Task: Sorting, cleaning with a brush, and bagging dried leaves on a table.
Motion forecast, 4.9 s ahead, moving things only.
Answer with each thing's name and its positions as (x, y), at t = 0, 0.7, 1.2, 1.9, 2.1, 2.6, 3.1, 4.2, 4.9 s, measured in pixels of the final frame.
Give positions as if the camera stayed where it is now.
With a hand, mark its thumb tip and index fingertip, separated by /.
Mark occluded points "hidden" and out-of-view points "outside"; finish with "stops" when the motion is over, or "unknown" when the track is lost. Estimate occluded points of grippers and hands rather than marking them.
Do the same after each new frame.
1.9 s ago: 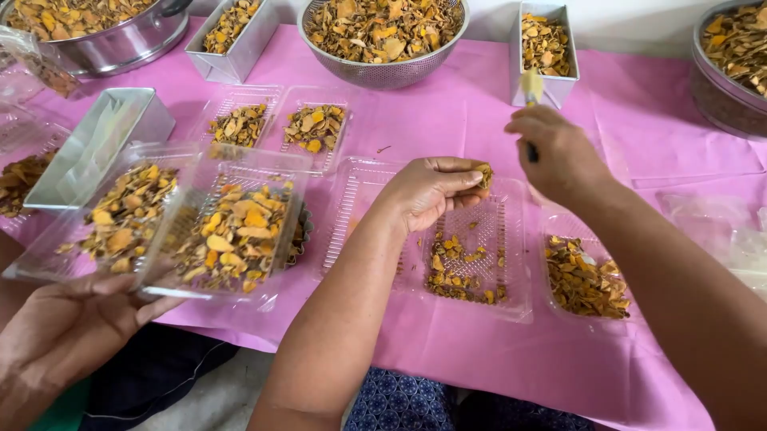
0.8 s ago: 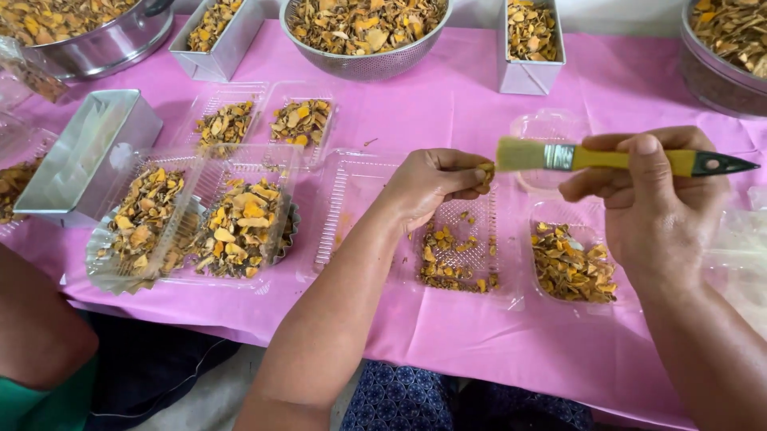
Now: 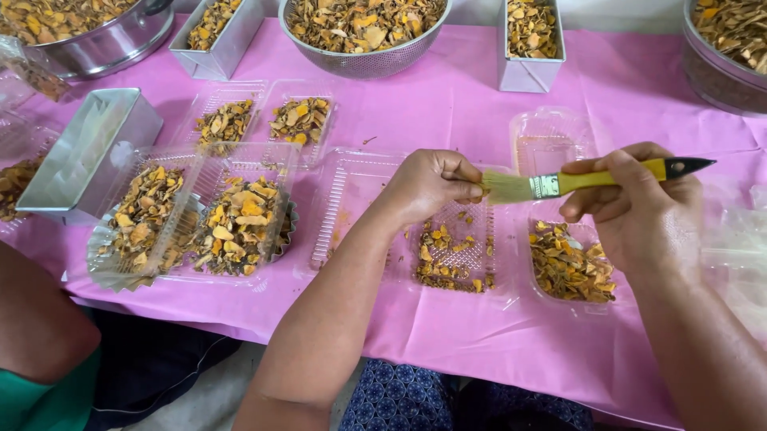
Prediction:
yellow-handled paintbrush: (596, 180) (581, 191) (674, 150) (667, 150) (655, 152) (631, 164) (629, 166) (629, 168) (623, 170)
clear clamshell tray with crumbs: (410, 225) (410, 225) (410, 225) (410, 225) (410, 225) (410, 225) (405, 232) (434, 203) (433, 196)
dried yellow-brown slice: (482, 187) (473, 168) (486, 192) hidden hidden hidden hidden hidden hidden
left hand: (482, 194)/(481, 183) (470, 172)/(471, 162) (488, 193)/(489, 185) (577, 247)/(588, 248) (434, 246)/(456, 261) (450, 253)/(459, 253) (417, 257)/(442, 266) (445, 242)/(462, 251) (438, 247)/(457, 249)
right hand: (609, 159)/(608, 176) (587, 169)/(589, 189) (690, 134)/(694, 150) (686, 132)/(692, 142) (676, 134)/(686, 141) (653, 146)/(659, 149) (647, 148)/(655, 155) (640, 150)/(647, 159) (633, 150)/(639, 161)

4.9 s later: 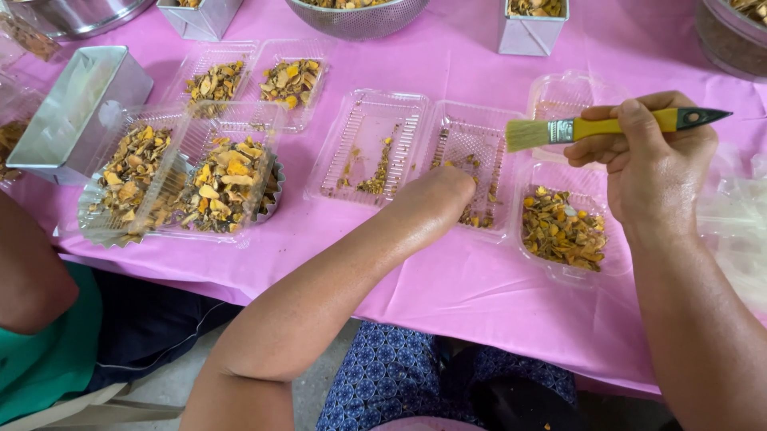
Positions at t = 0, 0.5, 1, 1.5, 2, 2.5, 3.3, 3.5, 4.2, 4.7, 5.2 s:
yellow-handled paintbrush: (611, 127) (596, 133) (577, 144) (570, 142) (570, 162) (600, 138) (596, 134) (580, 147) (585, 140) (560, 160) (653, 107)
dried yellow-brown slice: hidden (458, 143) (468, 135) (471, 147) (477, 148) (470, 150) (471, 156) (470, 151) (471, 145) (471, 144) (546, 181)
left hand: (424, 210)/(443, 211) (459, 146)/(461, 136) (468, 140)/(469, 131) (469, 147)/(472, 136) (473, 145)/(476, 136) (468, 145)/(471, 135) (472, 153)/(474, 142) (470, 147)/(469, 135) (466, 141)/(465, 132) (465, 143)/(468, 134) (545, 180)/(554, 175)
right hand: (623, 104)/(628, 117) (611, 112)/(614, 124) (592, 126)/(588, 143) (584, 127)/(580, 139) (568, 144)/(566, 154) (624, 126)/(612, 134) (609, 119)/(609, 130) (587, 127)/(586, 144) (599, 123)/(596, 143) (566, 144)/(561, 155) (674, 85)/(677, 99)

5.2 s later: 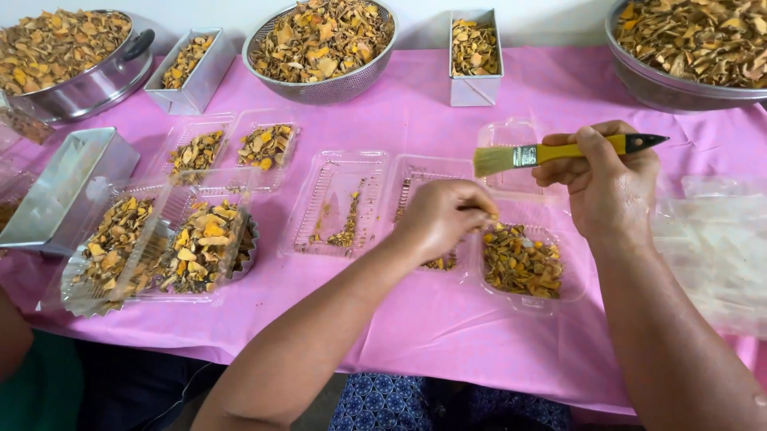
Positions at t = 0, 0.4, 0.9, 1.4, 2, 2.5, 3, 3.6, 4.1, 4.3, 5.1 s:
yellow-handled paintbrush: (568, 151) (568, 151) (595, 158) (518, 188) (582, 145) (560, 154) (485, 182) (449, 190) (433, 208) (413, 200) (454, 230)
clear clamshell tray with crumbs: (387, 210) (387, 210) (387, 210) (387, 210) (387, 210) (387, 210) (386, 209) (368, 215) (375, 221) stops
left hand: (492, 219)/(498, 214) (532, 259)/(522, 262) (466, 190)/(449, 159) (432, 197)/(423, 166) (503, 233)/(525, 233) (403, 215)/(457, 203) (412, 222)/(440, 208) (387, 223)/(414, 221) (391, 288)/(404, 276) (390, 286)/(404, 272) (383, 285)/(392, 287)
right hand: (580, 133)/(585, 143) (582, 130)/(586, 142) (609, 146)/(611, 156) (520, 173)/(520, 185) (596, 125)/(598, 133) (579, 135)/(581, 137) (474, 188)/(473, 180) (436, 195)/(438, 198) (421, 212)/(421, 220) (409, 212)/(400, 212) (449, 243)/(437, 244)

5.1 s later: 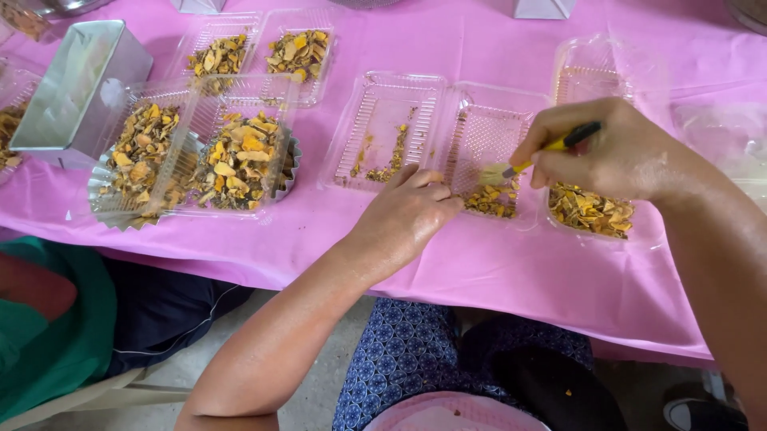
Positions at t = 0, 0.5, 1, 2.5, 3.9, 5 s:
yellow-handled paintbrush: (542, 153) (635, 116) (654, 121) (586, 120) outside (526, 117)
left hand: (439, 215)/(449, 217) (499, 198)/(484, 179) (483, 206)/(489, 185) (473, 131)/(473, 110) (629, 171)/(620, 165) (490, 143)/(501, 154)
right hand: (534, 168)/(518, 170) (628, 106)/(594, 108) (641, 119)/(613, 116) (593, 95)/(587, 107) outside (531, 104)/(525, 124)

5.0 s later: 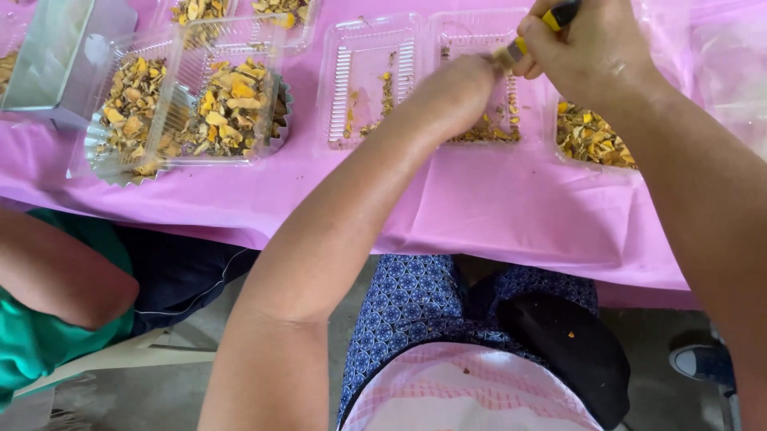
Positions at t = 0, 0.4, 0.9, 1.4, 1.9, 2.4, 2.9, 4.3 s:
yellow-handled paintbrush: (527, 41) (530, 37) (528, 35) (523, 40) (514, 43) (527, 31) (530, 40) (550, 56)
clear clamshell tray with crumbs: (423, 79) (423, 79) (423, 79) (423, 79) (421, 105) (431, 98) (430, 101) (423, 61)
left hand: (490, 78)/(503, 91) (468, 116)/(485, 124) (479, 131)/(492, 144) (491, 131)/(486, 120) (492, 129)/(506, 125) (501, 149)/(505, 143) (459, 145)/(482, 163) (485, 80)/(491, 66)
right hand: (533, 26)/(526, 48) (526, 23)/(526, 41) (524, 33)/(519, 45) (522, 40)/(510, 56) (512, 48)/(507, 56) (526, 32)/(520, 85) (534, 45)/(525, 63) (551, 39)/(549, 55)

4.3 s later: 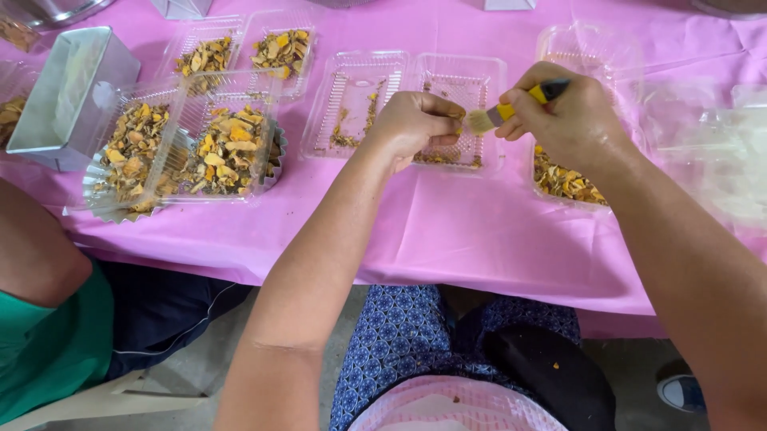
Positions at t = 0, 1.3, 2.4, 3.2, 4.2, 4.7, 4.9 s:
yellow-handled paintbrush: (513, 108) (550, 74) (751, 93) (492, 105) (487, 108) (501, 103) (510, 96)
dried yellow-brown slice: (460, 122) (445, 99) hidden hidden hidden hidden hidden
left hand: (460, 126)/(465, 114) (446, 99)/(443, 88) (591, 139)/(584, 149) (417, 157)/(430, 151) (441, 160)/(445, 156) (438, 152)/(433, 141) (441, 115)/(453, 116)
right hand: (512, 94)/(511, 107) (546, 53)/(542, 65) outside (484, 103)/(488, 115) (476, 108)/(481, 118) (496, 90)/(496, 105) (507, 80)/(502, 92)

